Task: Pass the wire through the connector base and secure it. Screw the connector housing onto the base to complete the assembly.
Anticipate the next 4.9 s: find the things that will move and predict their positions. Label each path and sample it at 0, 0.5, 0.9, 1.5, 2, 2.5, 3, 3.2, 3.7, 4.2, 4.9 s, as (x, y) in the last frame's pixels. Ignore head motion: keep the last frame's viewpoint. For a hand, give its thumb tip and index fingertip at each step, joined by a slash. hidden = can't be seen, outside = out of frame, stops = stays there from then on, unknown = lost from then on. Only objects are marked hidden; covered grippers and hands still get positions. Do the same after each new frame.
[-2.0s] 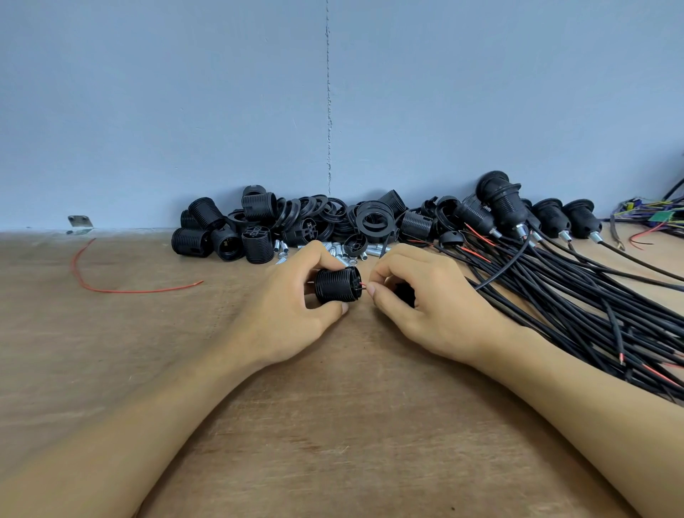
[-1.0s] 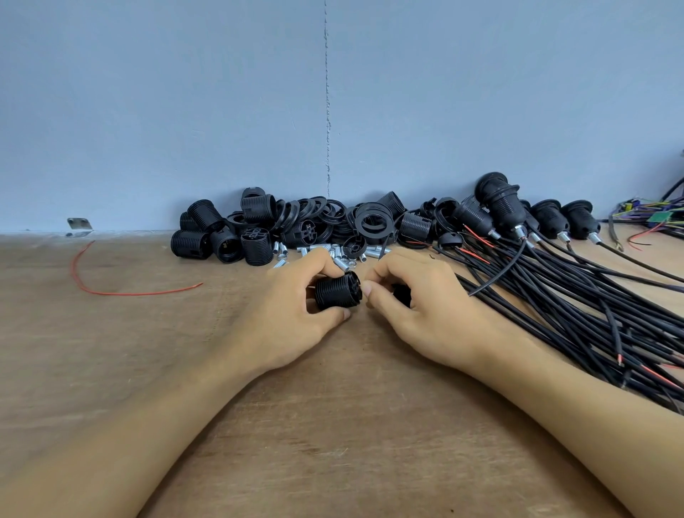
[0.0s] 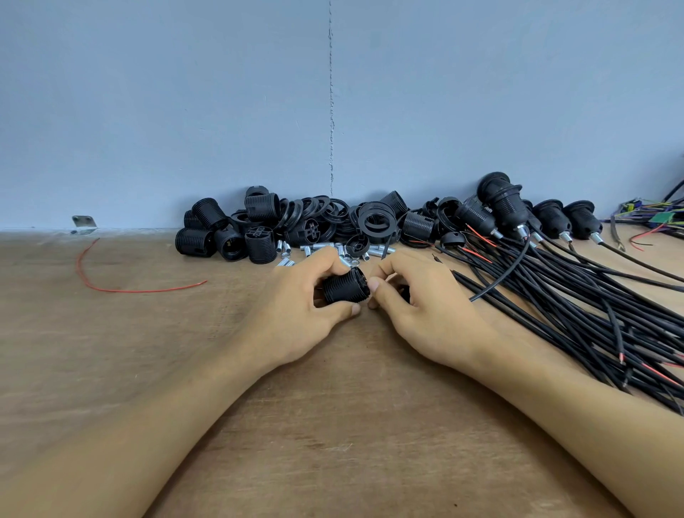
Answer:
black cable with red inner wire: (504, 276) (504, 276) (504, 276) (503, 278) (504, 275) (502, 279) (502, 280) (503, 279) (507, 275) (503, 277) (510, 263)
left hand: (363, 307)/(343, 279) (365, 310)/(347, 280) (357, 304)/(341, 283) (357, 311)/(344, 287) (348, 311)/(338, 275) (349, 314)/(359, 273) (356, 314)/(358, 272) (363, 315)/(359, 274) (360, 312)/(358, 271) (361, 317)/(357, 280) (354, 296)/(336, 254)
right hand: (371, 282)/(373, 290) (370, 278)/(371, 287) (372, 274)/(371, 283) (371, 278)/(371, 285) (370, 272)/(369, 283) (363, 283)/(367, 292) (365, 284)/(369, 293) (365, 285)/(367, 293) (370, 285)/(369, 292) (371, 290)/(370, 300) (383, 295)/(383, 285)

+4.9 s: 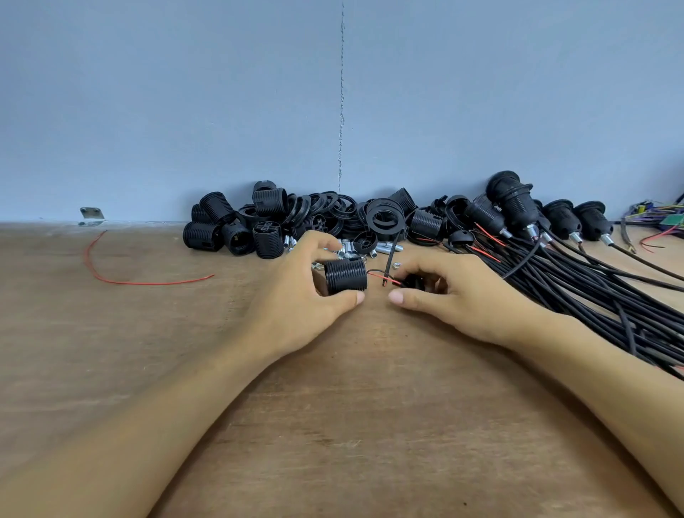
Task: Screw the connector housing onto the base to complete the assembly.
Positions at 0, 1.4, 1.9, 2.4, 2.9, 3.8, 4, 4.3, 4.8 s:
black threaded socket housing: (345, 276) (343, 265) (355, 270) (358, 274) (352, 274) (358, 275) (352, 275) (356, 265) (356, 266)
black base cap with metal stem: (414, 282) (399, 279) (395, 272) (393, 280) (381, 286) (382, 286) (377, 286) (384, 274) (377, 281)
black cable with red inner wire: (523, 262) (528, 261) (527, 264) (525, 267) (522, 279) (525, 285) (523, 284) (525, 278) (524, 273)
left hand: (362, 292)/(345, 250) (356, 287)/(352, 244) (370, 291)/(359, 247) (371, 292)/(365, 252) (392, 287)/(364, 263) (392, 284)/(376, 273) (392, 281)/(377, 270) (398, 278)/(376, 245) (397, 290)/(367, 261)
right hand: (392, 292)/(392, 282) (399, 267)/(386, 267) (388, 288)/(377, 256) (381, 291)/(371, 273) (368, 299)/(370, 284) (366, 300)/(363, 265) (364, 302)/(365, 266) (378, 278)/(370, 260) (376, 264)/(384, 296)

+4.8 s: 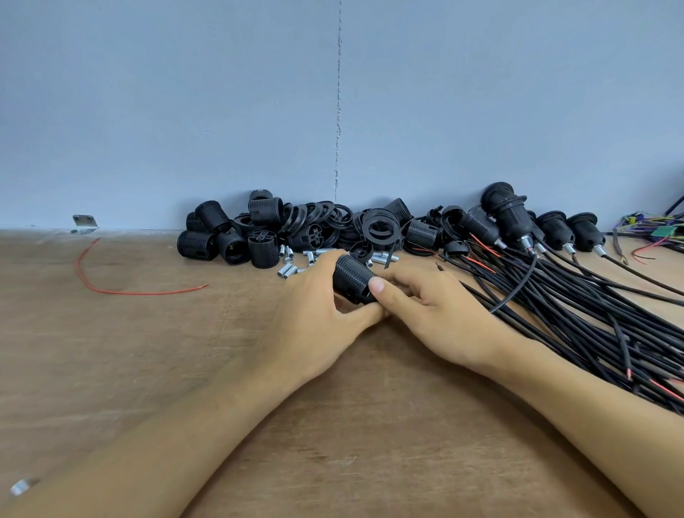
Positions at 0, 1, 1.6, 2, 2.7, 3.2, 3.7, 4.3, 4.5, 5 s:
black threaded socket housing: (352, 278) (366, 289) (365, 289) (368, 294) (370, 303) (370, 275) (365, 284) (365, 275) (366, 278) (355, 282)
black base cap with metal stem: (373, 293) (391, 287) (390, 287) (393, 290) (398, 300) (400, 276) (391, 288) (392, 286) (388, 287) (380, 288)
black cable with red inner wire: (519, 286) (525, 268) (526, 262) (527, 263) (518, 274) (525, 270) (521, 278) (528, 287) (529, 285) (522, 281)
black plastic shade ring: (381, 226) (381, 226) (373, 220) (369, 225) (361, 251) (354, 274) (350, 274) (347, 267) (348, 269) (338, 269)
left hand: (393, 303)/(363, 272) (372, 303)/(364, 272) (369, 302)/(360, 275) (349, 266)/(337, 241) (355, 261)/(351, 286) (358, 271)/(360, 248) (350, 271)/(363, 258) (352, 270)/(361, 230) (350, 269)/(360, 234) (332, 265)/(347, 235)
right hand: (372, 276)/(380, 308) (395, 267)/(386, 259) (383, 241)/(374, 222) (358, 239)/(363, 210) (380, 314)/(372, 278) (388, 288)/(384, 254) (377, 287)/(376, 279) (385, 265)/(379, 266) (374, 279)/(382, 273) (372, 287)/(376, 263)

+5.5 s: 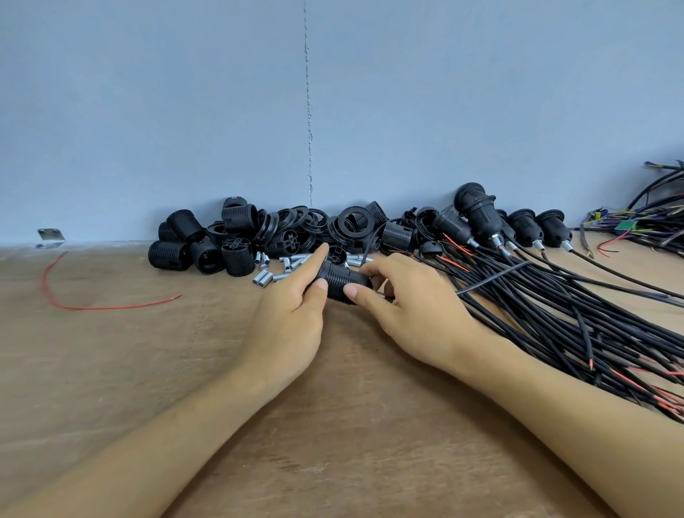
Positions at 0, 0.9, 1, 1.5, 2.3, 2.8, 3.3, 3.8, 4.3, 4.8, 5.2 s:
black threaded socket housing: (337, 281) (341, 270) (338, 270) (340, 273) (345, 270) (352, 268) (339, 282) (352, 265) (350, 267) (352, 246) (336, 271)
black base cap with metal stem: (362, 285) (368, 272) (366, 272) (370, 274) (374, 270) (377, 270) (368, 282) (379, 265) (377, 270) (383, 250) (365, 277)
black cable with red inner wire: (494, 278) (501, 281) (501, 279) (502, 278) (504, 275) (507, 278) (501, 277) (507, 275) (509, 276) (515, 272) (510, 281)
black plastic shade ring: (321, 273) (324, 264) (321, 265) (325, 271) (331, 268) (337, 266) (326, 279) (339, 263) (339, 264) (340, 243) (323, 267)
left hand: (316, 278)/(324, 238) (316, 269)/(327, 256) (317, 265)/(327, 248) (318, 300)/(328, 283) (308, 290)/(318, 243) (309, 297)/(343, 252) (300, 285)/(306, 232) (314, 270)/(320, 240) (299, 237)/(321, 230) (313, 242)/(338, 241) (283, 232)/(309, 226)
right hand: (349, 284)/(357, 278) (361, 268)/(361, 264) (359, 270)/(359, 265) (360, 273)/(361, 268) (364, 269)/(368, 260) (367, 271)/(373, 259) (356, 285)/(360, 271) (364, 274)/(369, 255) (363, 274)/(373, 255) (364, 260)/(378, 232) (349, 292)/(356, 254)

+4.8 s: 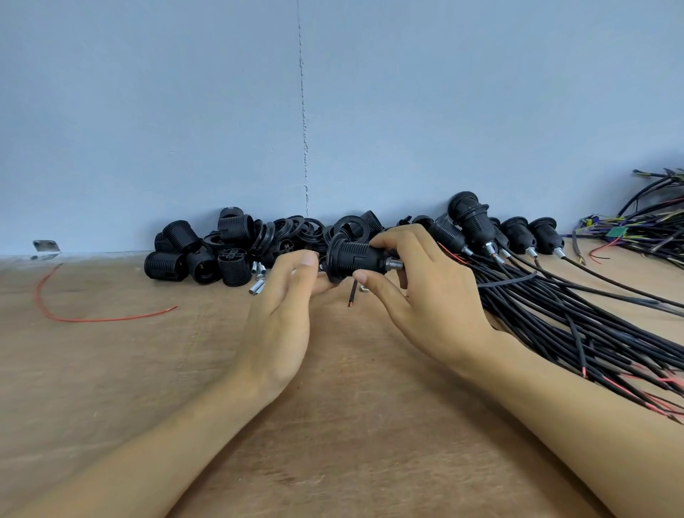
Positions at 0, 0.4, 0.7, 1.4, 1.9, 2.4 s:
black threaded socket housing: (347, 258) (331, 283) (355, 245) (457, 154) (506, 208) (508, 210)
black base cap with metal stem: (377, 262) (360, 288) (382, 254) hidden hidden (509, 226)
black cable with red inner wire: (508, 282) (503, 290) (524, 294) (563, 210) hidden hidden
black plastic shade ring: (335, 257) (318, 280) (344, 242) (450, 153) (507, 202) (509, 204)
left hand: (308, 254)/(333, 252) (279, 244)/(305, 238) (288, 247)/(311, 243) (311, 253)/(349, 280) (323, 261)/(359, 290) (301, 313)/(311, 294)
right hand: (360, 271)/(373, 243) (344, 303)/(352, 265) (363, 268)/(370, 227) (461, 172)/(488, 158) (502, 212)/(519, 220) (345, 250)/(339, 240)

